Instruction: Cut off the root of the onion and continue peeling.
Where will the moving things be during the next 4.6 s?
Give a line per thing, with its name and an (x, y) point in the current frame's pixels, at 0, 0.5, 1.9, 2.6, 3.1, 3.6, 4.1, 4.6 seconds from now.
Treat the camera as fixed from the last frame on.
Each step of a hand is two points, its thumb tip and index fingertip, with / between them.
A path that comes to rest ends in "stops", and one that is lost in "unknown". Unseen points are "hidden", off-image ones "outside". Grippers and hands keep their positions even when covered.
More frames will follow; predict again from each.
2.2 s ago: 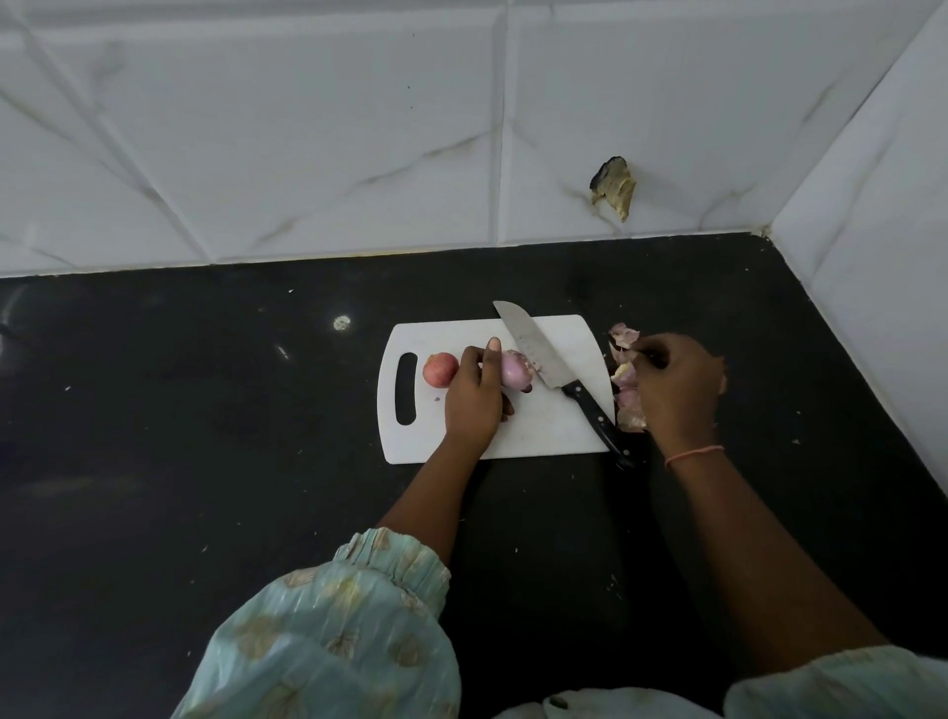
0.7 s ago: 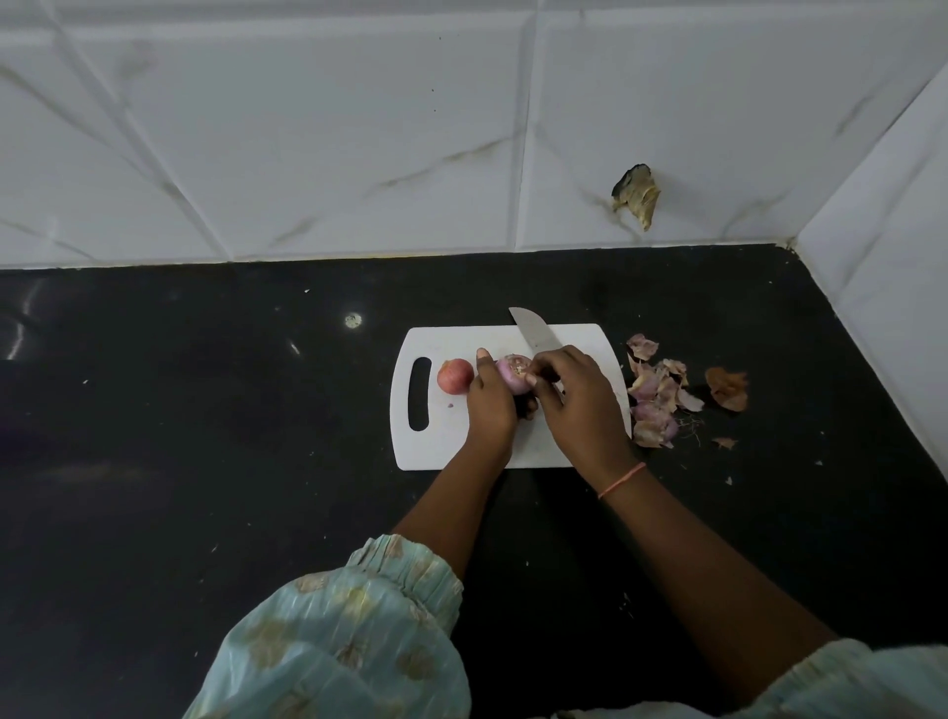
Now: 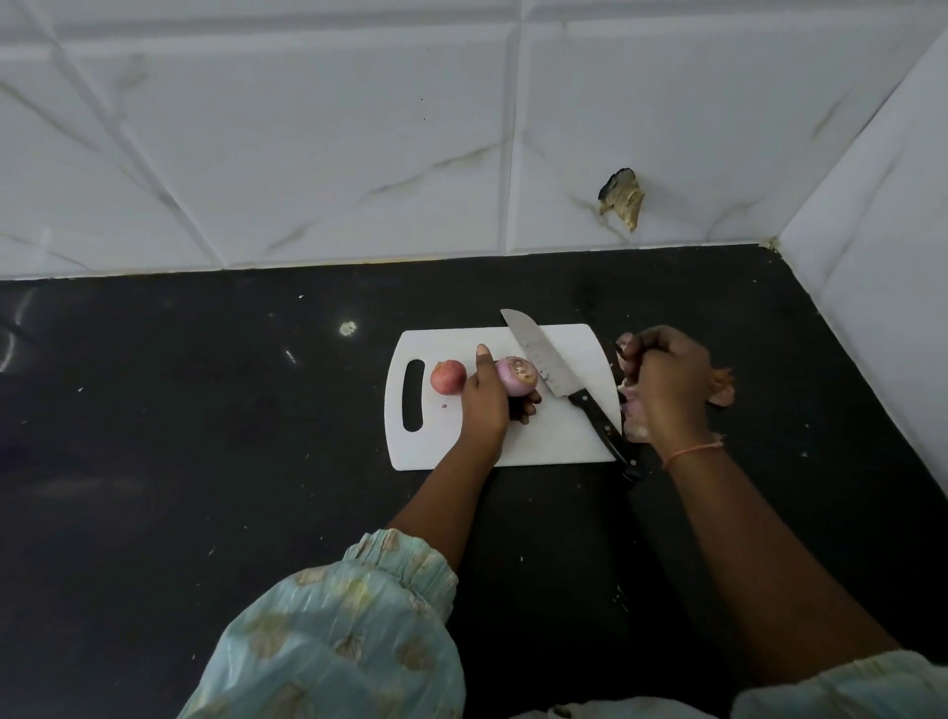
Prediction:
pale purple onion: (515, 377) (524, 372) (528, 377) (528, 377) (528, 383) (534, 377) (525, 362) (539, 378)
left hand: (480, 349)/(532, 389) (530, 370)/(513, 358) (531, 374)/(518, 346) (532, 371)/(523, 356) (518, 367)/(520, 361) (545, 387)/(526, 357) (534, 365)/(519, 352) (547, 373)/(531, 355)
right hand: (643, 361)/(625, 352) (577, 406)/(596, 395) (577, 414)/(591, 415) (567, 394)/(579, 406) (566, 407)/(571, 405) (569, 392)/(578, 403) (557, 387)/(565, 387) (576, 396)/(581, 400)

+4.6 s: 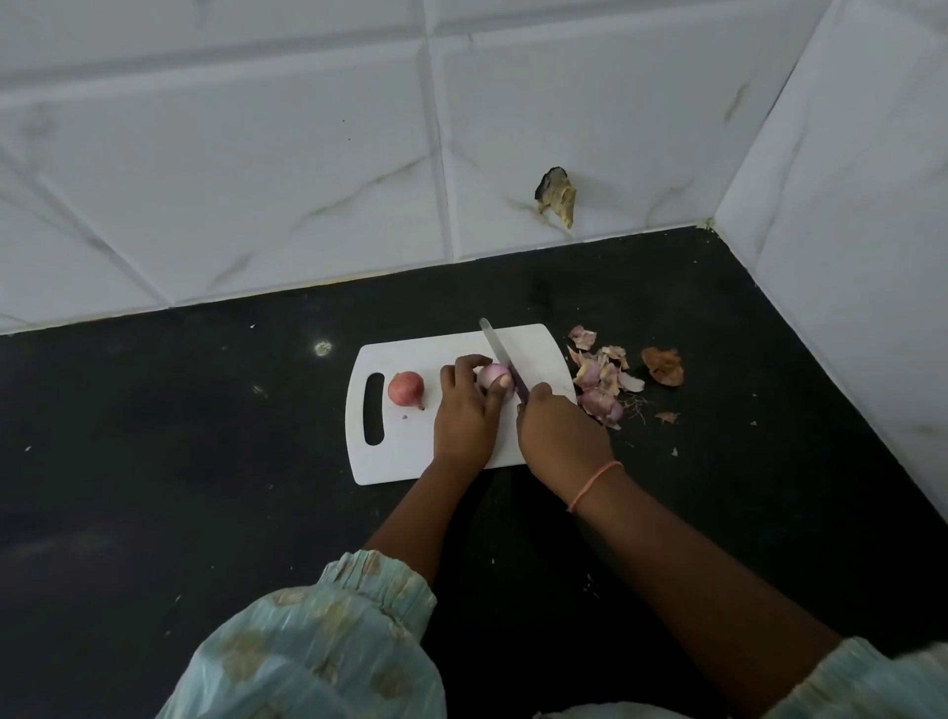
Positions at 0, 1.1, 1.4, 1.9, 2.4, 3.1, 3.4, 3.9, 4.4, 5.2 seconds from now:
pale purple onion: (495, 379) (480, 375) (484, 377) (480, 376) (474, 375) (483, 373) (491, 371) (487, 365) (491, 364) (449, 359)
black-handled kitchen knife: (518, 385) (508, 391) (513, 392) (542, 378) (521, 395) stops
left hand: (501, 374)/(485, 358) (497, 381)/(472, 352) (468, 373)/(467, 361) (464, 376)/(470, 353) (486, 388)/(462, 354) (489, 387)/(472, 355) (480, 375)/(478, 349) (465, 363)/(489, 350) (472, 348)/(495, 334) (443, 347)/(444, 339)
right hand: (529, 393)/(536, 397) (523, 414)/(525, 404) (524, 409)/(534, 403) (539, 393)/(545, 388) (496, 378)/(502, 380) (504, 372)/(502, 372) (511, 365)/(505, 368) (522, 357)/(522, 359) (518, 347)/(516, 331) (553, 362)/(568, 380)

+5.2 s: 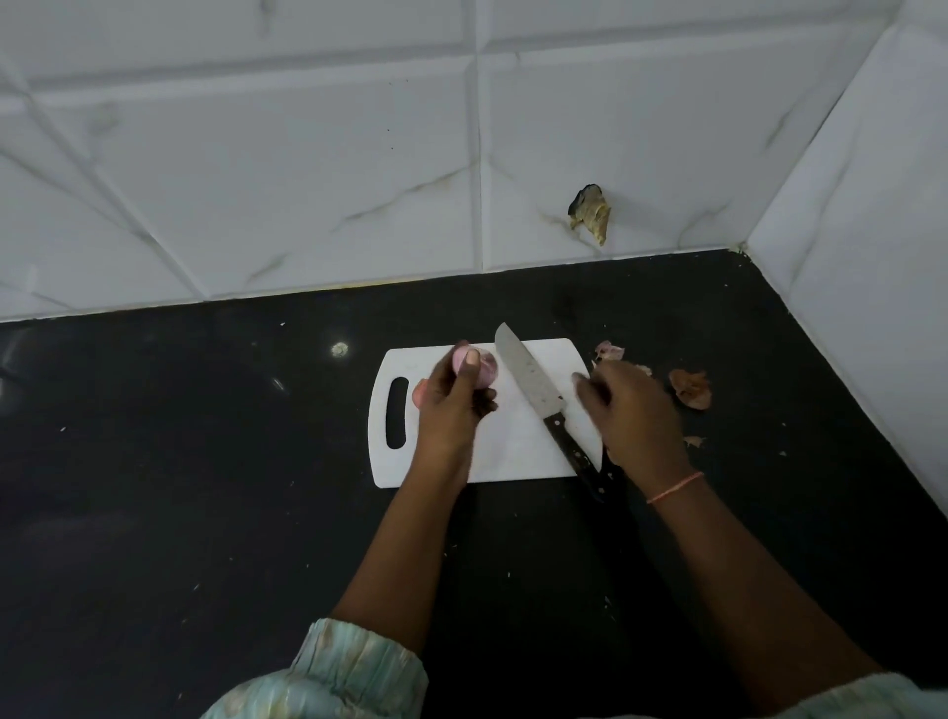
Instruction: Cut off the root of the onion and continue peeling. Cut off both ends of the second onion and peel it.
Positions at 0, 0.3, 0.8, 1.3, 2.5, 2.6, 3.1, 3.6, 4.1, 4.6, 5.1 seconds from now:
pale purple onion: (476, 368) (416, 402) (415, 439) hidden (411, 441) stops
small reddish onion: (421, 394) (421, 394) (421, 394) (439, 389) (508, 388) (508, 388) (508, 389) (509, 390) (510, 390) (515, 392) (502, 388)
black-handled kitchen knife: (547, 406) (547, 406) (583, 406) (585, 429) (554, 401) (562, 394) (555, 411) (536, 389) (539, 393) (543, 393) (544, 399)
left hand: (472, 356)/(472, 348) (434, 427)/(426, 381) (441, 452)/(412, 413) (446, 409)/(449, 368) (526, 402)/(506, 381) (526, 402)/(505, 382) (523, 402)/(505, 387) (523, 403)/(507, 387) (524, 404)/(509, 392) (528, 405)/(513, 390) (521, 396)/(491, 381)
right hand: (580, 378)/(595, 396) (585, 390)/(591, 387) (593, 441)/(603, 400) (592, 445)/(595, 437) (558, 417)/(572, 420) (563, 412)/(577, 411) (551, 423)/(567, 425) (540, 408)/(551, 411) (542, 415)/(553, 415) (545, 413)/(557, 416) (549, 420)/(561, 423)

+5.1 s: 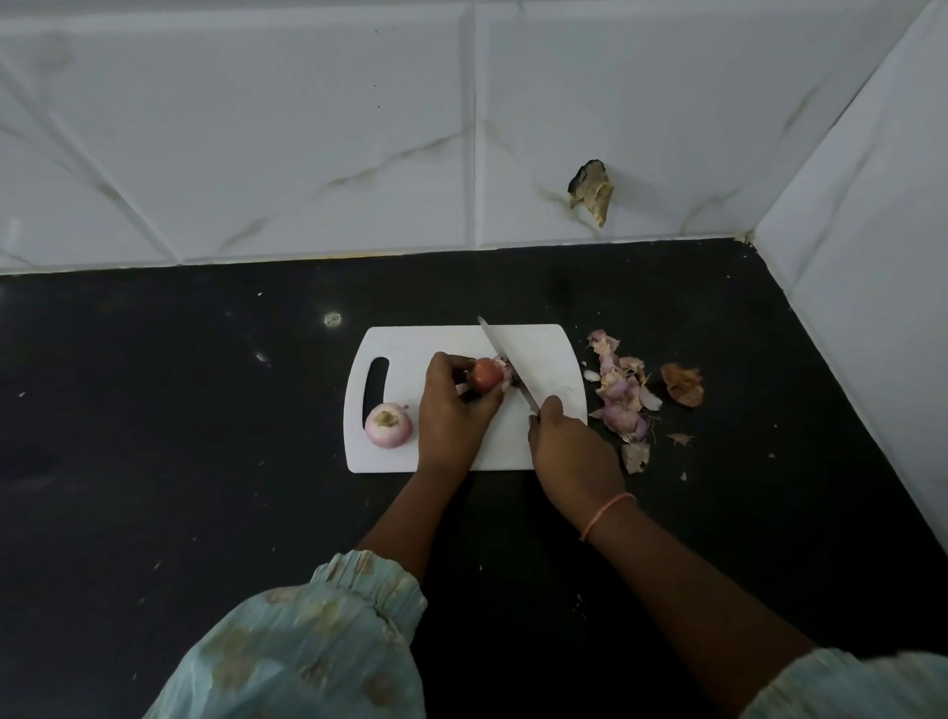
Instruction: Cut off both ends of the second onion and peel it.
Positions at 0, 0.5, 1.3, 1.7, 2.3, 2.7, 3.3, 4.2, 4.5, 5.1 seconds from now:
black-handled kitchen knife: (526, 393) (560, 374) (500, 350) (500, 350) (500, 350) (500, 350) (500, 350) (543, 406) (535, 399) (512, 377)
left hand: (506, 384)/(474, 366) (507, 392)/(492, 356) (503, 391)/(487, 374) (510, 393)/(486, 375) (510, 391)/(487, 363) (495, 383)/(475, 354) (512, 389)/(497, 358) (507, 386)/(497, 356) (499, 387)/(492, 357) (501, 384)/(489, 359)
right hand: (533, 411)/(545, 413) (563, 388)/(575, 395) (497, 382)/(497, 375) (505, 371)/(508, 369) (511, 366)/(511, 364) (532, 349)/(520, 356) (611, 357)/(614, 348) (542, 403)/(556, 400) (535, 399)/(548, 407) (524, 376)/(537, 396)

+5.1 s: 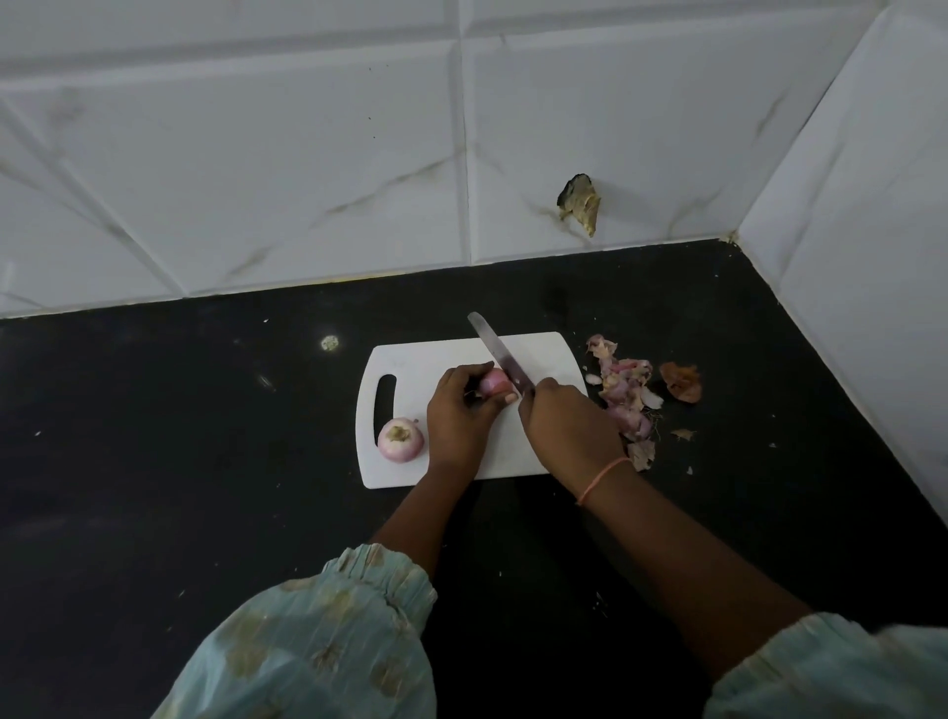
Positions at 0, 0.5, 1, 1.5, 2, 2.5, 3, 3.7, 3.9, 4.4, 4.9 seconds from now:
small reddish onion: (495, 384) (495, 384) (495, 385) (516, 390) (518, 390) (499, 384) (501, 379) (485, 382) (493, 366) (505, 365) (487, 380)
black-handled kitchen knife: (521, 383) (526, 382) (525, 398) (553, 412) (551, 415) (599, 400) (626, 378) (580, 384) (584, 377) (578, 359) (576, 413)
left hand: (506, 393)/(493, 369) (510, 394)/(495, 372) (516, 394)/(495, 372) (483, 402)/(496, 369) (533, 406)/(511, 373) (521, 391)/(490, 364) (520, 385)/(491, 364) (507, 378)/(490, 364) (515, 359)/(504, 342) (514, 347)/(515, 347) (508, 387)/(477, 363)
right hand: (528, 384)/(542, 402) (535, 391)/(545, 405) (539, 410)/(544, 419) (567, 427)/(573, 429) (560, 429)/(565, 432) (606, 415)/(614, 406) (621, 396)/(628, 381) (583, 407)/(586, 378) (580, 397)/(584, 380) (556, 380)/(559, 379) (577, 426)/(591, 402)

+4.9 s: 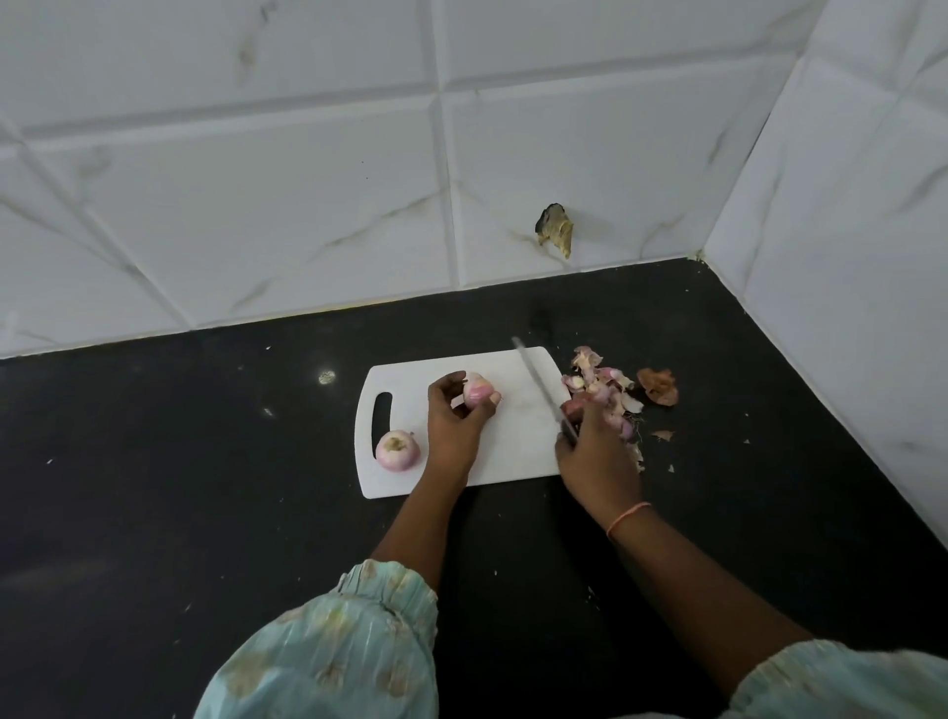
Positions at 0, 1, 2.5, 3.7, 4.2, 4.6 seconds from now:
small reddish onion: (477, 391) (484, 395) (534, 363) (562, 355) (540, 347) (547, 351)
left hand: (496, 396)/(467, 376) (489, 399)/(484, 384) (507, 338)/(542, 353) (557, 354)/(554, 326) (517, 334)/(558, 344) (531, 322)/(545, 340)
right hand: (562, 430)/(574, 407) (490, 394)/(492, 373) (533, 371)/(545, 354) (593, 332)/(570, 339) (574, 337)/(564, 324) (562, 344)/(567, 334)

